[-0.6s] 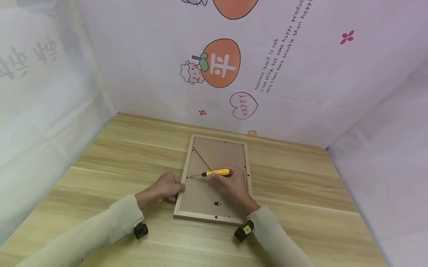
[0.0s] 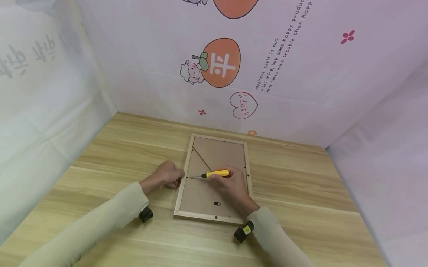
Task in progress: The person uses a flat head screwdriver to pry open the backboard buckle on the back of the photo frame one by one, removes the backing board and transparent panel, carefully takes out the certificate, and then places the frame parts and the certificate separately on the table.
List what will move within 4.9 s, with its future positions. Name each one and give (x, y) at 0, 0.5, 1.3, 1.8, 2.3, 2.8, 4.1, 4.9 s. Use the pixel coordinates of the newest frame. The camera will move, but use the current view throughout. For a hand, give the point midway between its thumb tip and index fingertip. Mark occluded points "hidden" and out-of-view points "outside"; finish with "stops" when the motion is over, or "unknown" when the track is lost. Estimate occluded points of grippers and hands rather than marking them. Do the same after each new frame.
yellow-handled screwdriver: (213, 174) (212, 175) (210, 174) (201, 168) (190, 165) (193, 164) (213, 150) (212, 149)
left hand: (185, 178) (191, 168) (192, 167) (191, 167) (190, 166) (192, 166) (191, 172) (190, 170)
right hand: (216, 175) (216, 176) (214, 175) (201, 169) (190, 169) (191, 168) (215, 150) (215, 148)

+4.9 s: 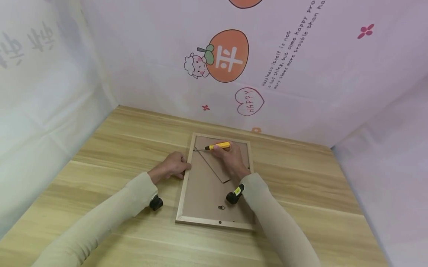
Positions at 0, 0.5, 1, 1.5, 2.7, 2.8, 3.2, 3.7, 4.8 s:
yellow-handled screwdriver: (215, 147) (207, 140) (199, 136) (199, 135) (224, 161) stops
left hand: (193, 168) (193, 167) (193, 166) (193, 167) (195, 156) (195, 153) (195, 151) (191, 153) (183, 157)
right hand: (219, 146) (208, 140) (198, 137) (199, 137) (228, 161) (228, 162) (230, 163) (231, 161) (228, 159)

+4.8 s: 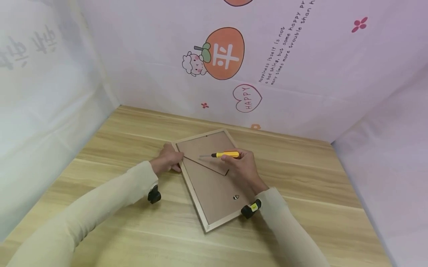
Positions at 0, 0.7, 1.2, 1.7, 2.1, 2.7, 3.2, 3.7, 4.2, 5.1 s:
wooden photo frame: (214, 176) (214, 176) (214, 175) (214, 175) (215, 174) (219, 172) stops
yellow-handled screwdriver: (223, 155) (224, 156) (224, 156) (224, 155) (223, 156) (221, 156) (222, 155) (222, 155) (219, 155) (207, 156)
left hand: (183, 154) (179, 150) (192, 142) (191, 140) (186, 142) (184, 148) (182, 155) (182, 166) (182, 172) (184, 162)
right hand: (227, 155) (229, 157) (228, 157) (229, 156) (228, 156) (226, 155) (227, 154) (226, 155) (224, 155) (212, 156)

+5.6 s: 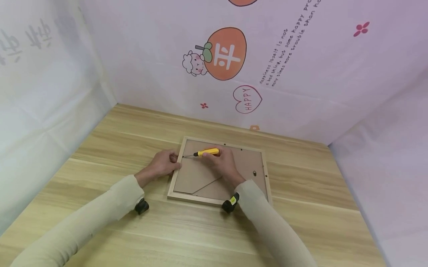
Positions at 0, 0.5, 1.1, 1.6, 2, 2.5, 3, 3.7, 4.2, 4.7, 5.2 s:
yellow-handled screwdriver: (204, 153) (193, 146) (187, 143) (198, 148) (197, 150) (193, 150) (199, 148) (217, 155) (223, 157) stops
left hand: (184, 162) (185, 161) (184, 161) (184, 161) (184, 161) (185, 161) (184, 161) (187, 151) (187, 154) (186, 155) (184, 159)
right hand: (207, 153) (192, 147) (185, 145) (199, 147) (197, 150) (194, 150) (201, 148) (219, 154) (227, 156) stops

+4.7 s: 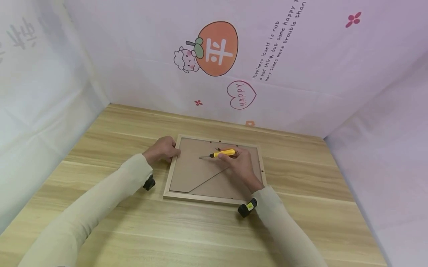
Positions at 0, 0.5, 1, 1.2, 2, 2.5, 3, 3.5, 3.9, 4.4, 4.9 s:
left hand: (181, 154) (179, 157) (176, 160) (175, 162) (176, 163) (174, 165) (173, 169) (172, 157) (182, 147) (184, 147) (180, 151)

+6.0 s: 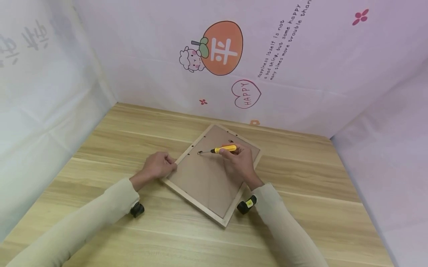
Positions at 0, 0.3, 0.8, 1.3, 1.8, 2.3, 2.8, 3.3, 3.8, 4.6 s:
yellow-handled screwdriver: (221, 150) (221, 150) (220, 150) (220, 150) (220, 150) (216, 156) (213, 162) (213, 164) (204, 158) (190, 154)
left hand: (178, 166) (179, 172) (181, 180) (186, 185) (189, 189) (188, 174) (189, 164) stops
right hand: (225, 149) (224, 148) (224, 149) (223, 149) (224, 149) (220, 156) (217, 161) (216, 163) (205, 158) (189, 158)

